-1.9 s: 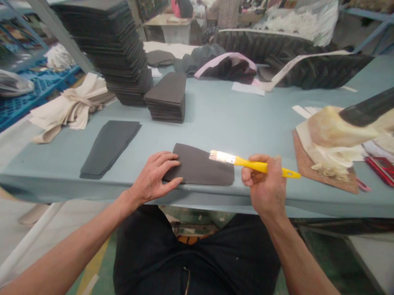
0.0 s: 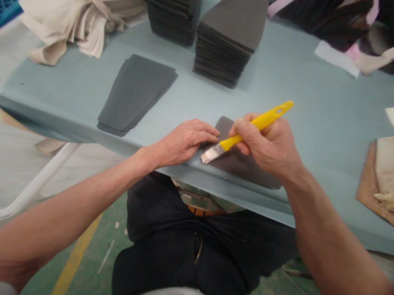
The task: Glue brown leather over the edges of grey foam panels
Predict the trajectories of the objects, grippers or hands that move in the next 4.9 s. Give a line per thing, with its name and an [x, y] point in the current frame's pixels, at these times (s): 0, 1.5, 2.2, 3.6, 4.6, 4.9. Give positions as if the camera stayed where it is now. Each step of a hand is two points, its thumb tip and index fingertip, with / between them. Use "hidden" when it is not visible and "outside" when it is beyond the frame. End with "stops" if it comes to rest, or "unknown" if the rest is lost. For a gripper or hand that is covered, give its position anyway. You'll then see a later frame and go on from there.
yellow-handled glue brush: [247, 132] [258, 130] [287, 135] [325, 155] [385, 165] [377, 170]
left hand: [200, 143]/[221, 146] [214, 149]/[218, 147] [211, 148]/[218, 146] [209, 147]/[220, 143] [210, 142]/[213, 138] [209, 143]/[214, 139]
right hand: [233, 117]/[235, 143] [233, 125]/[247, 147] [258, 135]/[260, 152] [296, 154]/[305, 170] [345, 161]/[348, 177] [344, 162]/[336, 178]

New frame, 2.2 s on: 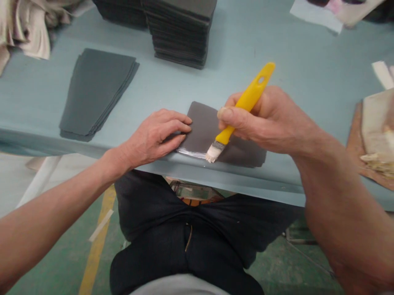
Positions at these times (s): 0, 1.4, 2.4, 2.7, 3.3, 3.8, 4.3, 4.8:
yellow-handled glue brush: [241, 111] [292, 126] [351, 126] [342, 133] [328, 104] [260, 76] [239, 54] [227, 39]
left hand: [184, 139]/[192, 136] [182, 139]/[192, 133] [183, 133]/[186, 129] [182, 135]/[187, 129] [182, 138]/[190, 134] [182, 138]/[190, 134] [182, 138]/[190, 132] [180, 137]/[190, 131]
right hand: [208, 117]/[223, 134] [262, 131]/[276, 146] [310, 129]/[318, 145] [307, 130]/[306, 149] [304, 91]/[284, 125] [272, 31]/[251, 78] [237, 13]/[231, 58] [213, 7]/[216, 59]

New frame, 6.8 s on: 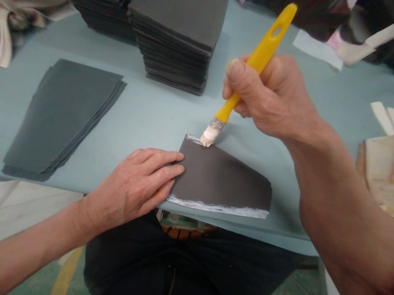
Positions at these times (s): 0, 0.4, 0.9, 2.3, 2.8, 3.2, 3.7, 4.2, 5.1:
yellow-handled glue brush: [249, 75] [259, 80] [272, 85] [299, 113] [297, 122] [296, 122] [295, 121] [289, 122] [344, 132]
left hand: [170, 180]/[183, 171] [169, 180]/[183, 172] [166, 181]/[183, 172] [163, 180]/[185, 170] stops
right hand: [210, 58]/[227, 104] [227, 64]/[235, 109] [240, 68]/[244, 113] [278, 97]/[269, 132] [264, 113]/[272, 139] [265, 113]/[275, 139] [270, 111]/[270, 138] [273, 108]/[266, 135] [306, 120]/[303, 150]

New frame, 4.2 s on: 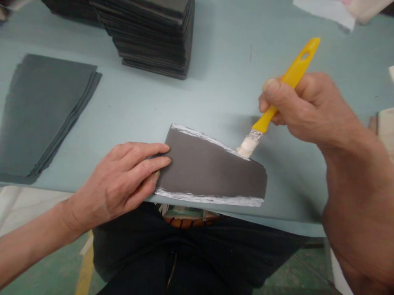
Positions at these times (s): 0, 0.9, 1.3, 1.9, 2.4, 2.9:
yellow-handled glue brush: [280, 98] [341, 100] [332, 112] [348, 123] outside outside
right hand: [258, 83]/[257, 117] [293, 91]/[294, 129] [296, 103]/[285, 137] [303, 117]/[302, 144] [339, 126]/[326, 155] [362, 135]/[336, 164]

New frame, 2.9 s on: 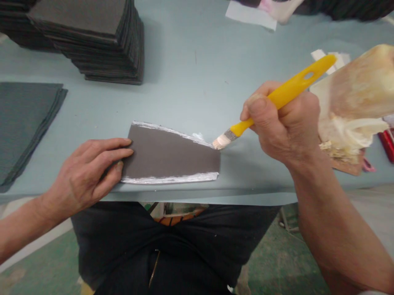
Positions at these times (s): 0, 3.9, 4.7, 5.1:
yellow-handled glue brush: [274, 102] hidden [226, 202] [259, 206]
brown leather piece with grey backing: hidden outside [113, 255] [168, 224]

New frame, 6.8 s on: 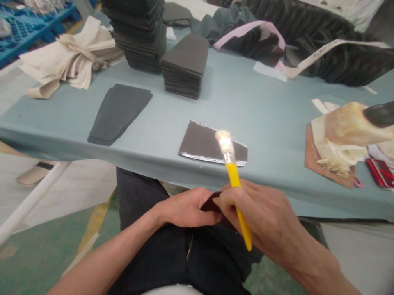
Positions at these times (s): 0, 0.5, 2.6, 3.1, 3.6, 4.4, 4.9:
yellow-handled glue brush: [235, 185] [319, 168] [261, 187] [263, 182] [246, 178] [240, 178] [251, 180]
brown leather piece with grey backing: [215, 205] [252, 186] hidden hidden [205, 165] [205, 171] [199, 179]
left hand: [221, 222]/[215, 225] [209, 190]/[211, 192] unknown
right hand: [230, 198]/[235, 215] [276, 166]/[297, 182] [240, 182]/[251, 191] [248, 176]/[258, 185] [234, 173]/[239, 182] [224, 179]/[231, 187] [231, 182]/[240, 190]

